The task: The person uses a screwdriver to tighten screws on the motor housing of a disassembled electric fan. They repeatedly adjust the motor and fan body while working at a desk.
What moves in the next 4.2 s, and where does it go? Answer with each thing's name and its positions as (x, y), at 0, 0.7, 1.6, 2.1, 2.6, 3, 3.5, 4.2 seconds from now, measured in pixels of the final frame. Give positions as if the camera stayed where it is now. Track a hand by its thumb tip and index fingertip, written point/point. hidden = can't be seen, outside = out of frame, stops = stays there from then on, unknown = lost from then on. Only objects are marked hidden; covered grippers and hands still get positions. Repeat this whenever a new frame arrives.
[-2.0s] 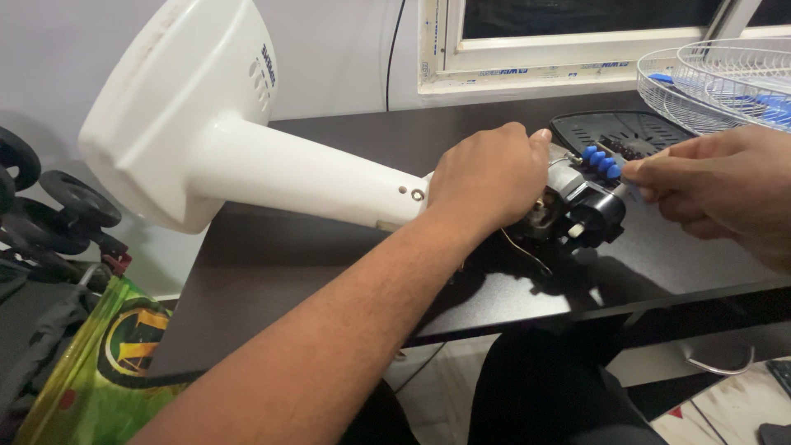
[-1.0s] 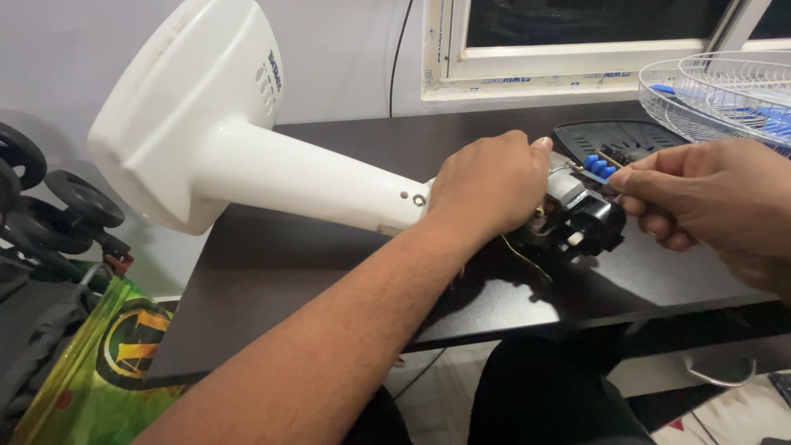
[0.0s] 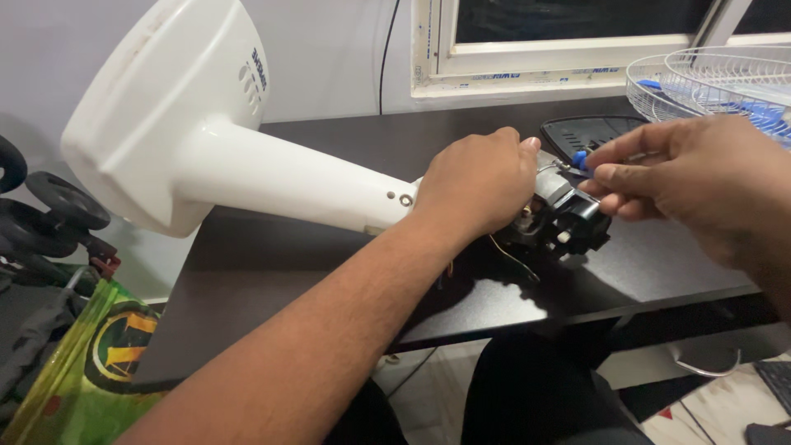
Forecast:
right hand: (608, 169)/(604, 166) (596, 178)/(605, 154) (589, 170)/(596, 192) (595, 170)/(607, 171) (599, 165)/(596, 182) (606, 171)/(594, 176) (606, 179)/(600, 170) (597, 176)/(593, 167)

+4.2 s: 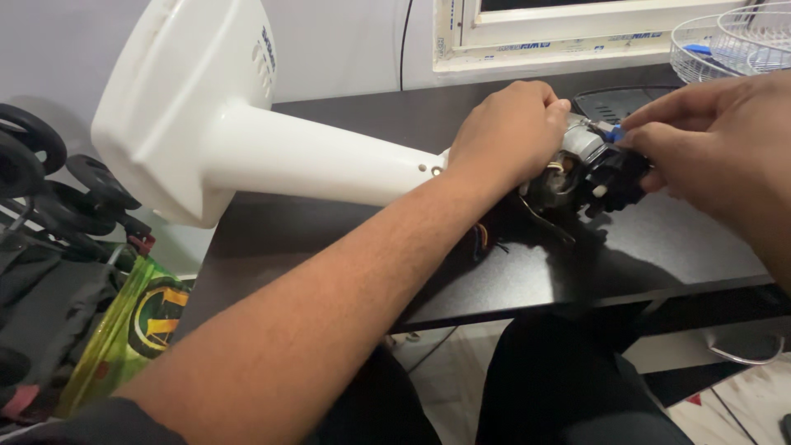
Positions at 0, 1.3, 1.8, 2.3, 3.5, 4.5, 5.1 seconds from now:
left hand: (560, 103)/(552, 122) (563, 104)/(553, 125) (563, 105)/(553, 121) (563, 104)/(559, 115) stops
right hand: (637, 135)/(633, 126) (630, 121)/(623, 112) (632, 133)/(638, 109) (633, 129)/(628, 150) (630, 127)/(640, 142) (624, 121)/(634, 142) (622, 134)/(632, 124)

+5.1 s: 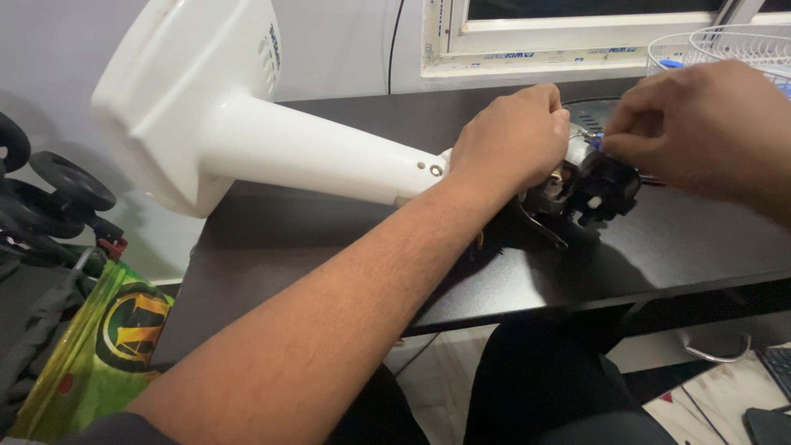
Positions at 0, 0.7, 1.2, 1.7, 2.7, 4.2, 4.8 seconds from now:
white fan body with motor: (351, 161) (349, 161) (348, 162) (360, 161) (389, 156) (393, 158) (451, 123)
small blue screwdriver: (601, 142) (603, 140) (655, 119) (657, 102) (693, 122) hidden hidden
left hand: (562, 111)/(552, 127) (553, 111)/(550, 119) (622, 172)/(552, 154) (590, 216)/(550, 121) (615, 237)/(598, 126) (615, 248)/(627, 152) (542, 242)/(598, 167)
right hand: (609, 146)/(618, 136) (630, 138)/(617, 143) (681, 132)/(676, 132) (668, 110)/(647, 116) (705, 126)/(675, 123) (662, 167)/(645, 203) (605, 200)/(612, 250)

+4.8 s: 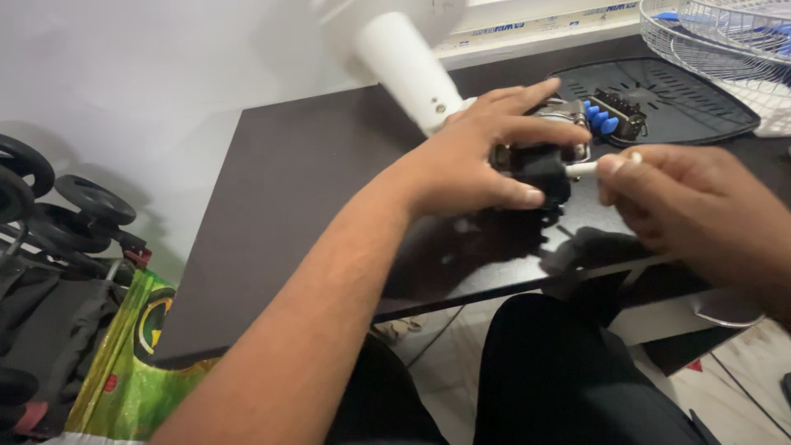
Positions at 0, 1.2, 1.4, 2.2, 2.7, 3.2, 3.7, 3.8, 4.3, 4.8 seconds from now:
white fan body with motor: (435, 105) (471, 91) (471, 88) (500, 98) (499, 102) (496, 107) (486, 113) (486, 111) (481, 110) (479, 113)
small blue screwdriver: hidden (544, 205) (543, 205) (527, 206) (524, 209) (518, 211) (520, 210) (523, 208) (538, 210) (540, 213)
left hand: (534, 217)/(586, 135) (526, 157)/(470, 120) (521, 151)/(483, 114) (512, 150)/(503, 138) (512, 160)/(500, 147) (511, 164)/(498, 150) (511, 158)/(496, 163) (508, 157)/(494, 161) (519, 156)/(497, 161) (529, 161)/(497, 165)
right hand: (599, 168)/(610, 218) (579, 206)/(555, 224) (577, 202)/(542, 212) (546, 205)/(523, 228) (548, 198)/(529, 217) (531, 203)/(517, 219) (527, 205)/(514, 228) (543, 208)/(530, 224) (555, 220)/(543, 228) (556, 224)/(551, 214)

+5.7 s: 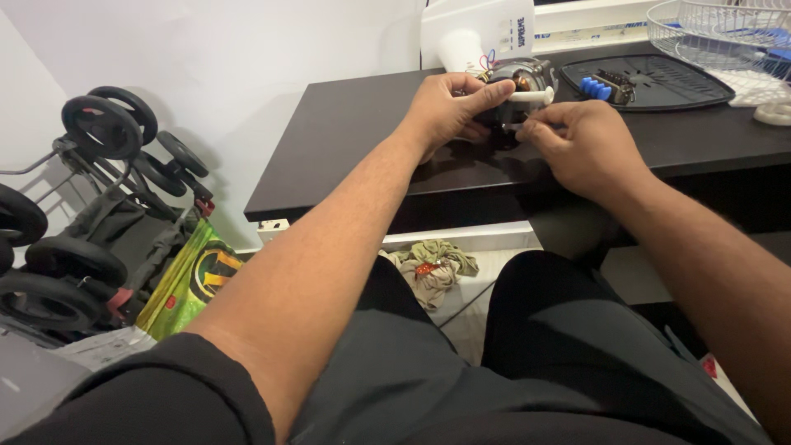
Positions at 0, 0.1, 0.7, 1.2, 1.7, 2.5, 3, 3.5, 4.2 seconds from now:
white fan body with motor: (472, 61) (471, 60) (470, 58) (471, 59) (472, 60) (468, 60) (477, 67) (474, 65) (450, 86)
small blue screwdriver: (517, 126) (517, 127) (512, 127) (512, 128) (511, 128) (517, 126) (542, 123) (568, 120) hidden
left hand: (509, 88)/(492, 102) (507, 88)/(492, 103) (503, 89)/(490, 103) (505, 91)/(490, 105) (503, 90)/(488, 105) (504, 91)/(486, 106) (470, 98)/(471, 108) (480, 110)/(471, 116) (573, 124)/(517, 124)
right hand: (526, 129)/(524, 132) (525, 131)/(523, 134) (521, 130)/(522, 127) (521, 133)/(521, 129) (523, 129)/(517, 134) (533, 124)/(530, 123) (609, 109)/(578, 108) (571, 97)/(558, 110) (597, 88)/(574, 111)

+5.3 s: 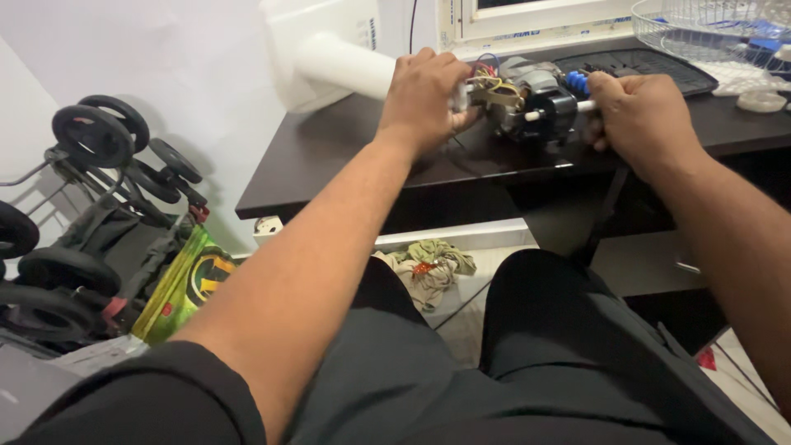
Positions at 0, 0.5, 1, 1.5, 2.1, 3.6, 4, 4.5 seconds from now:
left hand: (476, 115)/(468, 79) (479, 123)/(462, 97) (489, 117)/(436, 45) (415, 56)/(332, 50) (408, 57)/(413, 60) (403, 58)/(412, 64) (407, 61)/(421, 75) (443, 48)/(408, 23)

